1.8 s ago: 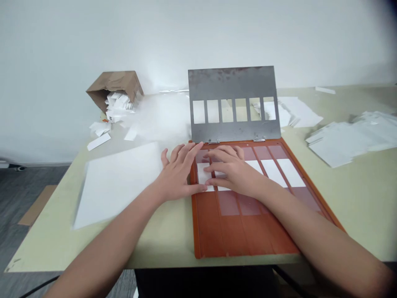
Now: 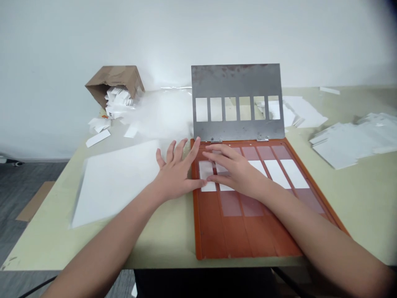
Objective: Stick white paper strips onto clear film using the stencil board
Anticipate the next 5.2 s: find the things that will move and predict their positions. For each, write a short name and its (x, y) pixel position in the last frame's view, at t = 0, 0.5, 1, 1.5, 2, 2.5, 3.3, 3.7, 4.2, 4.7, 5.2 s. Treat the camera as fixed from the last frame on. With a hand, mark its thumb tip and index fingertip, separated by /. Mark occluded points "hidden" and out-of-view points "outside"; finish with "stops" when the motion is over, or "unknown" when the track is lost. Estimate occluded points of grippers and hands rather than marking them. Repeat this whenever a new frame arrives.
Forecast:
left hand: (210, 181)/(198, 141) (208, 181)/(207, 157) (207, 181)/(209, 162) (208, 181)/(209, 165) (208, 182)/(210, 164) (208, 182)/(210, 164) (207, 182)/(209, 167) unknown
right hand: (211, 176)/(200, 157) (212, 176)/(206, 175) (211, 177)/(207, 180) (211, 177)/(206, 180) (211, 175)/(207, 177) (210, 172)/(209, 170) (210, 172)/(204, 169) (212, 173)/(209, 180) stops

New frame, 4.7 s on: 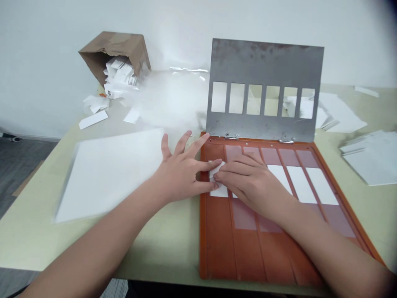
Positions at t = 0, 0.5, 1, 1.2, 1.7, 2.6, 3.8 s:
left hand: (219, 185)/(220, 166) (219, 187)/(220, 164) (218, 185)/(217, 172) (219, 185)/(217, 173) (218, 184)/(216, 174) (218, 185)/(220, 172) (213, 186)/(213, 187)
right hand: (229, 173)/(222, 185) (229, 173)/(221, 184) (228, 173)/(222, 184) (229, 173)/(222, 184) (228, 174)/(222, 185) (229, 174)/(225, 186) (243, 177)/(229, 184)

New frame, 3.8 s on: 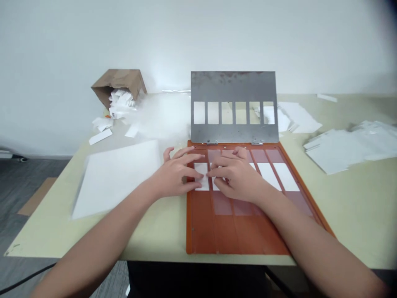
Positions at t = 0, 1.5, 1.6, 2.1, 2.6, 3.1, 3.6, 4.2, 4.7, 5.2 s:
white paper strip with clear film: (201, 176) (242, 152) (247, 147) (323, 157) hidden hidden hidden hidden hidden hidden
left hand: (199, 184)/(199, 184) (245, 141)/(236, 139) (246, 148)/(240, 138) (210, 160)/(214, 160) (199, 167)/(214, 162) (197, 168)/(213, 164) (201, 168)/(212, 174) (215, 186)/(215, 177) (219, 184)/(214, 174) (216, 181)/(214, 174)
right hand: (219, 173)/(210, 181) (244, 158)/(250, 165) (254, 153)/(255, 160) (325, 152)/(333, 151) (237, 173)/(234, 170) (224, 182)/(221, 174) (224, 199)/(223, 185) (222, 187)/(226, 187) (224, 185)/(226, 183) (224, 174)/(227, 179)

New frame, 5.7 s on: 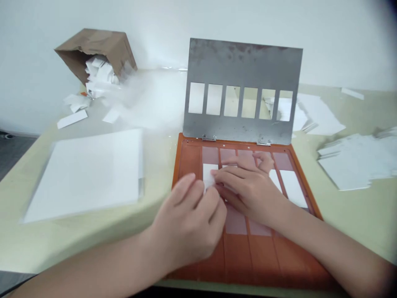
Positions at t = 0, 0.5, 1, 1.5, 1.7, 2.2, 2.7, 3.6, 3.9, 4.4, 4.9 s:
left hand: (215, 208)/(215, 198) (238, 240)/(220, 202) (240, 242)/(221, 203) (243, 243)/(221, 203) (242, 240)/(220, 202) (241, 238)/(220, 203) (241, 238)/(219, 203) (237, 237)/(219, 204) stops
right hand: (221, 179)/(219, 184) (220, 179)/(216, 181) (221, 179)/(215, 180) (220, 177)/(216, 175) (218, 177)/(214, 167) (221, 174)/(210, 161) (222, 176)/(216, 182) (224, 179)/(212, 184) (224, 179)/(213, 184) (223, 179)/(211, 185) (232, 182)/(218, 193)

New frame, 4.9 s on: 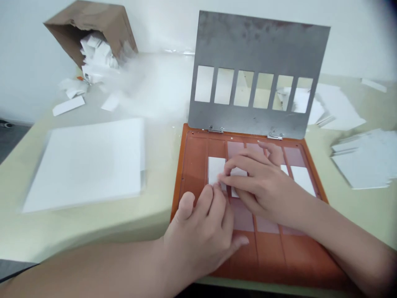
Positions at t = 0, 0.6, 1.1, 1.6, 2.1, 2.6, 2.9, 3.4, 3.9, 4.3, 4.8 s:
white paper strip with clear film: (216, 175) (216, 175) (219, 174) (224, 181) (345, 167) hidden hidden hidden hidden hidden hidden
left hand: (245, 231)/(223, 199) (237, 244)/(221, 195) (229, 207)/(226, 200) (223, 198)/(228, 208) (242, 204)/(242, 200) (227, 166)/(237, 168) (219, 170)/(235, 177) (238, 208)/(233, 158) (248, 183)/(238, 157) (243, 194)/(237, 153) (239, 192)/(241, 167)
right hand: (239, 177)/(224, 187) (232, 166)/(222, 160) (226, 164)/(220, 161) (230, 173)/(227, 170) (352, 152)/(339, 149) (280, 173)/(270, 162) (255, 184)/(248, 184) (259, 188)/(243, 188) (246, 193)/(245, 181) (249, 186)/(245, 174) (252, 177)/(244, 171)

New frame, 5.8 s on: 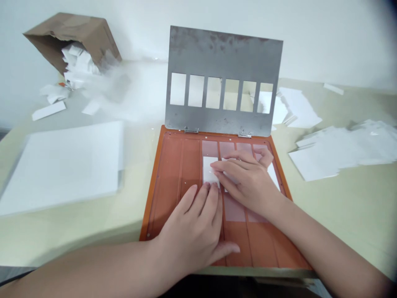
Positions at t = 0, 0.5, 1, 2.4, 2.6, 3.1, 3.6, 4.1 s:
right hand: (221, 169)/(215, 170) (219, 169)/(212, 152) (221, 170)/(211, 155) (224, 172)/(214, 177) (224, 171)/(214, 177) (224, 173)/(210, 176) (228, 173)/(209, 175) (228, 180)/(206, 176)

